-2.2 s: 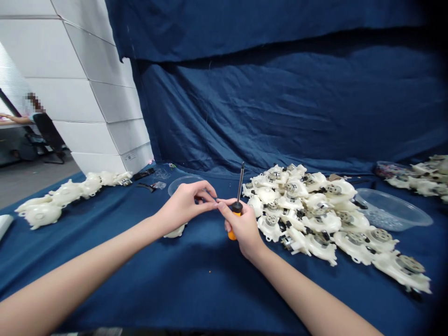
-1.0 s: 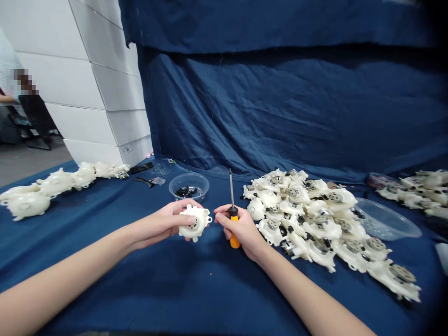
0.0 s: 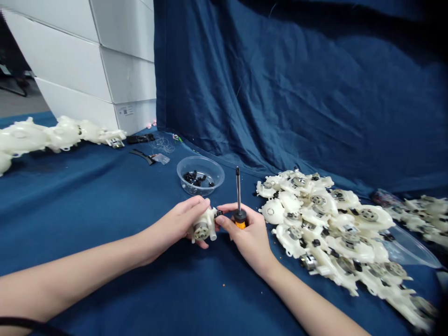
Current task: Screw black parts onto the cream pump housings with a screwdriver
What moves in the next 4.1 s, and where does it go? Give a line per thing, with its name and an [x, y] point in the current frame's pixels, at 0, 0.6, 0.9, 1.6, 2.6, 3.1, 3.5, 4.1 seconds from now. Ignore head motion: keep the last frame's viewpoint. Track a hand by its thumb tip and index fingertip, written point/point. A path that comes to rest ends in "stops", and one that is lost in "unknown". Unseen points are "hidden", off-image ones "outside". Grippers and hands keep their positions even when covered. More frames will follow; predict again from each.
orange and black screwdriver: [240, 215] [237, 226] [231, 235] [233, 218] [237, 218] [236, 221] [237, 218] [240, 218]
cream pump housing: [204, 226] [202, 240] [201, 240] [185, 211] [183, 203] [183, 202] stops
small black part: [218, 215] [215, 223] [208, 212] [193, 187] [186, 181] [187, 184] [188, 183] [191, 188]
left hand: [214, 200]/[213, 216] [215, 222]/[212, 224] [214, 227]/[211, 236] [195, 189]/[201, 197] [189, 182]/[194, 188] [190, 184]/[194, 191] [191, 185]/[196, 191] [200, 195]/[202, 186]
right hand: [217, 217]/[218, 211] [216, 226]/[216, 219] [219, 229]/[211, 222] [237, 228]/[232, 212] [244, 227]/[235, 208] [241, 231]/[232, 208] [240, 228]/[237, 213] [239, 227]/[242, 214]

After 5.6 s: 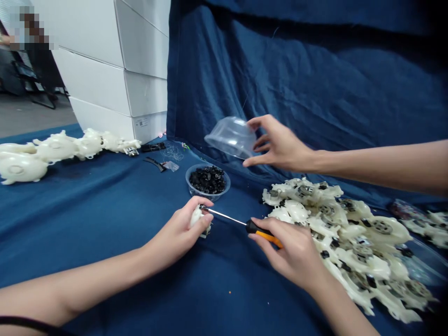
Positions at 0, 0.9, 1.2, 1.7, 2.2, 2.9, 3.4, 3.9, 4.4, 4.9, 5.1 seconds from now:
orange and black screwdriver: [251, 227] [253, 225] [252, 231] [249, 227] [251, 223] [250, 226] [250, 225] [252, 239] [254, 227] stops
cream pump housing: [200, 220] [199, 214] [198, 212] [197, 208] [198, 208] [196, 205] [194, 205] [196, 210] stops
small black part: [203, 207] [201, 199] [202, 200] [201, 196] [201, 195] [201, 193] [201, 194] [205, 202] [201, 196] stops
left hand: [215, 213]/[213, 208] [213, 210]/[212, 194] [211, 213]/[213, 192] [211, 210]/[212, 190] [212, 206]/[211, 190] [209, 210]/[211, 187] [208, 210]/[208, 183] [207, 218]/[215, 190] [208, 216]/[212, 183] [209, 216]/[213, 183] [210, 214]/[209, 182]
right hand: [257, 235]/[253, 224] [259, 233]/[254, 218] [253, 232]/[249, 237] [253, 234]/[253, 239] [256, 233]/[251, 218] [253, 235]/[249, 223] [249, 235]/[248, 227] [254, 230]/[245, 255] [256, 234]/[254, 224] [255, 232]/[251, 226] [253, 232]/[250, 228]

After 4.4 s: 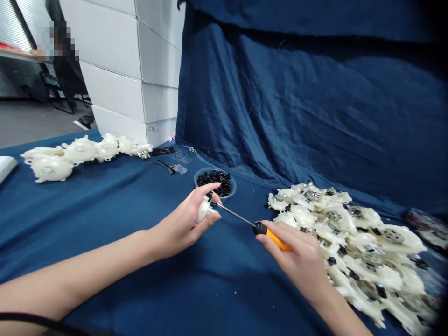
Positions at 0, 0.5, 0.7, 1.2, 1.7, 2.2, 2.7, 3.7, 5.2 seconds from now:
orange and black screwdriver: [260, 229] [259, 229] [259, 229] [259, 243] [268, 240] [257, 244] [263, 247] [267, 244] [443, 298]
cream pump housing: [205, 208] [205, 210] [206, 209] [200, 199] [212, 246] [209, 251] [210, 252] [220, 247] hidden
small black part: [210, 197] [210, 198] [210, 196] [222, 217] [233, 238] [232, 243] [234, 246] [239, 239] hidden
left hand: [216, 217]/[220, 186] [217, 217]/[221, 186] [218, 214]/[218, 184] [212, 198]/[206, 193] [226, 223]/[227, 225] [227, 227]/[228, 232] [227, 231]/[226, 227] [232, 217]/[223, 217] [232, 234]/[215, 250]
right hand: [261, 236]/[260, 226] [260, 234]/[257, 228] [258, 234]/[256, 230] [260, 249]/[269, 262] [234, 241]/[233, 236] [235, 237]/[230, 244] [230, 254]/[232, 246] [240, 246]/[236, 240] [377, 262]/[355, 249]

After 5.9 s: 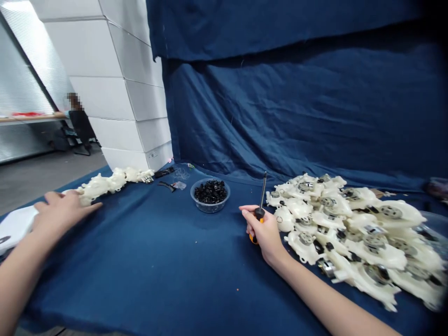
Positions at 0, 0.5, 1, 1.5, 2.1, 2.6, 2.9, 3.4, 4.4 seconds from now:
orange and black screwdriver: [259, 215] [263, 213] [258, 208] [247, 214] [249, 216] [252, 211] [251, 213] stops
cream pump housing: [72, 198] [138, 218] [220, 243] [213, 256] stops
right hand: [244, 209]/[242, 209] [246, 209]/[242, 208] [250, 215]/[254, 196] [245, 223]/[239, 210] [244, 223]/[238, 210] [246, 220]/[240, 208] [245, 222]/[239, 210] [244, 225]/[238, 213] [221, 181]/[219, 176]

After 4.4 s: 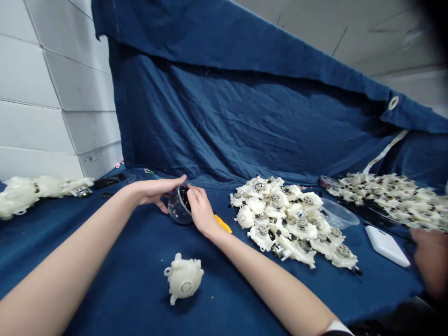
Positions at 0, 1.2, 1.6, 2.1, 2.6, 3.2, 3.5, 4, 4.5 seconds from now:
clear bowl of black parts: [181, 204] [193, 198] [193, 198] [192, 199] [191, 199] [175, 201] [170, 206] stops
left hand: [189, 179]/[191, 193] [191, 212]/[195, 189] [191, 213]/[196, 187] [189, 213]/[196, 185] [185, 212]/[194, 185] [157, 214]/[175, 189] [146, 202]/[154, 194] [156, 197]/[152, 198] [173, 184]/[174, 182]

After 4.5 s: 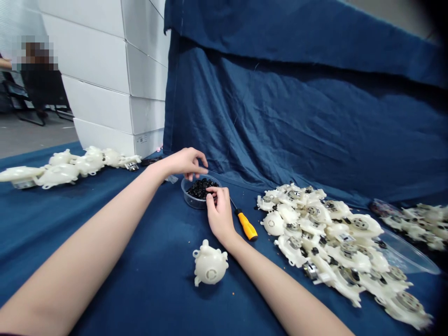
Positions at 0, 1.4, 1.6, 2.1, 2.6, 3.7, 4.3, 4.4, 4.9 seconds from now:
clear bowl of black parts: [200, 191] [200, 191] [200, 191] [200, 191] [205, 193] [207, 184] [204, 185] stops
left hand: [207, 171]/[207, 169] [207, 194]/[213, 189] [199, 183]/[206, 183] [206, 185]/[212, 184] [216, 189]/[220, 182] unknown
right hand: [210, 195]/[206, 190] [218, 191]/[218, 184] [218, 190]/[217, 184] [220, 190]/[218, 184] [224, 186]/[223, 177] [220, 184]/[215, 176] [217, 184]/[216, 175] [217, 183]/[217, 174] [212, 186]/[220, 173]

